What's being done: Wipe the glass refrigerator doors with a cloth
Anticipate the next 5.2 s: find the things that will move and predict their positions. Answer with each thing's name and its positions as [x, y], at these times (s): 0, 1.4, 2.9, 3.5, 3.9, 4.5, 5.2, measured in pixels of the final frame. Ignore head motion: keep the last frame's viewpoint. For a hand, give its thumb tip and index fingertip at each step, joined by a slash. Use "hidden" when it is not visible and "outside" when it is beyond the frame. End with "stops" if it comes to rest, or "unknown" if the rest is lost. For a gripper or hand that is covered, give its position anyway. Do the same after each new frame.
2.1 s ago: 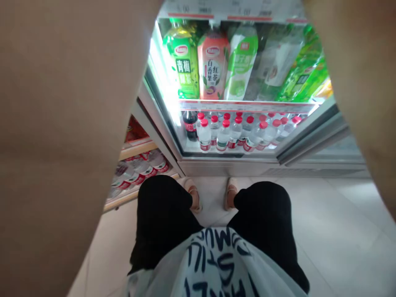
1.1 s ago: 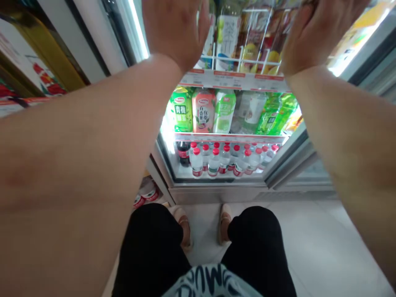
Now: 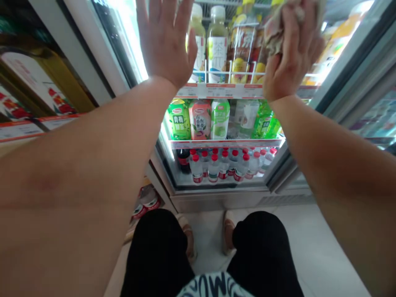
crumpled beige cloth: [290, 23] [215, 20] [235, 17] [216, 26] [215, 26] [231, 22] [221, 22]
left hand: [181, 35]/outside [190, 44]/outside [186, 39]/outside [181, 38]/outside [182, 41]/outside [188, 36]/outside [185, 41]/outside
right hand: [275, 50]/[285, 12] [223, 31]/outside [237, 23]/outside [224, 39]/outside [224, 35]/outside [227, 30]/outside [220, 47]/[213, 11]

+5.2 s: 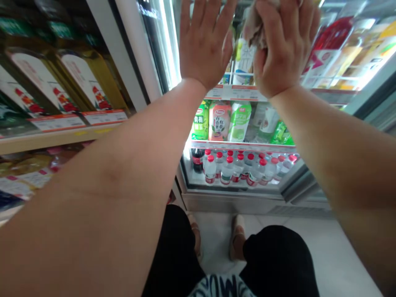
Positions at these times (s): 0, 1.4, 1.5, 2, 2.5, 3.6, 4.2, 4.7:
crumpled beige cloth: [260, 22] [247, 6] [245, 7] [240, 18] [241, 42] [213, 54] [217, 29] [230, 71]
left hand: [217, 42]/outside [227, 42]/[260, 12] [228, 48]/[255, 19] [238, 51]/[259, 28] [232, 74]/[251, 51] [203, 89]/[223, 65] [214, 72]/[231, 45] [217, 90]/[239, 77]
right hand: [256, 48]/[251, 12] [283, 49]/[276, 5] [288, 50]/[290, 3] [290, 48]/[289, 3] stops

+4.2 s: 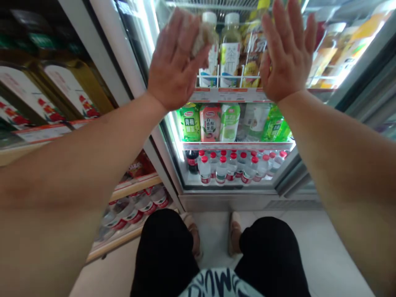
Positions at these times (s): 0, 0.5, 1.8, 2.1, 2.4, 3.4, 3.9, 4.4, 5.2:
crumpled beige cloth: [198, 36] [214, 76] [194, 27] [200, 39] [203, 29] [262, 48] [266, 66] [257, 59] [213, 28]
left hand: [198, 77]/[213, 51] [203, 94]/[223, 81] [195, 80]/[210, 48] [192, 81]/[211, 59] [190, 65]/[211, 39] [263, 38]/[255, 39] [268, 55]/[274, 46] [198, 83]/[205, 45] [200, 81]/[206, 42]
right hand: [267, 54]/[262, 13] [266, 53]/[263, 15] [266, 54]/[264, 14] [266, 54]/[264, 14] [266, 54]/[264, 15] [254, 68]/[269, 16] [258, 74]/[273, 22] [255, 83]/[250, 51] [219, 49]/[203, 30]

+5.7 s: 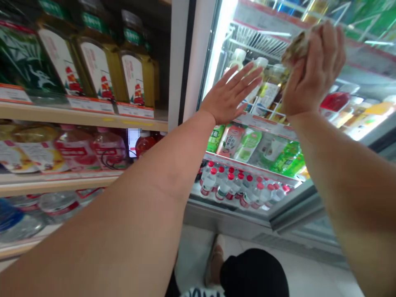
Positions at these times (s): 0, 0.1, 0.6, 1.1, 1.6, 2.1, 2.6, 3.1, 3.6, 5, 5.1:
crumpled beige cloth: [299, 50] [281, 62] [271, 74] [302, 56] [284, 71] [276, 78] [294, 71] [283, 76] [263, 93] [262, 98] [261, 98]
right hand: [298, 63]/[309, 30] [277, 81]/[283, 48] [275, 84]/[275, 61] [300, 70]/[303, 49] [285, 79]/[279, 64] [278, 83]/[277, 63] [292, 77]/[296, 53] [282, 85]/[284, 61] [268, 97]/[262, 78] [258, 106]/[252, 90] [262, 105]/[254, 90]

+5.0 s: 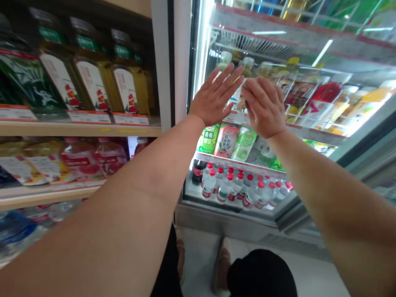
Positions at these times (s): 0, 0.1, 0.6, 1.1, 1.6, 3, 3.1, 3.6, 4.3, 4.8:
crumpled beige cloth: [249, 97] [248, 97] [282, 80] [273, 91] [272, 90] [267, 104] [271, 99] [285, 92] [263, 108] [264, 107]
left hand: [231, 104]/[244, 78] [230, 104]/[244, 78] [229, 104]/[244, 78] [228, 105]/[245, 78] [230, 104]/[246, 77] [229, 104]/[245, 77] [229, 104]/[245, 76] [230, 107]/[245, 78] [235, 99]/[245, 69] [237, 88]/[253, 59]
right hand: [246, 105]/[239, 90] [250, 104]/[240, 90] [283, 92]/[284, 66] [273, 100]/[269, 78] [276, 99]/[273, 76] [271, 110]/[266, 90] [275, 107]/[272, 86] [281, 105]/[282, 82] [263, 117]/[258, 99] [266, 109]/[258, 91]

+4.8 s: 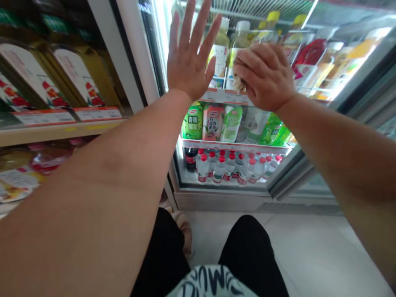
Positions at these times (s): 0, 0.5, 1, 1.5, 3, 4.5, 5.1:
crumpled beige cloth: [243, 78] [237, 66] [245, 56] [247, 58] [244, 65] [212, 54] [223, 43]
left hand: [209, 58]/[221, 15] [206, 62]/[218, 15] [206, 63]/[219, 14] [207, 63]/[219, 16] [203, 63]/[214, 18] [215, 65]/[213, 14] [209, 61]/[221, 29]
right hand: [244, 81]/[233, 59] [241, 75]/[230, 47] [252, 62]/[248, 30] [249, 68]/[243, 37] [243, 77]/[238, 49] [218, 58]/[198, 31] [259, 78]/[251, 46]

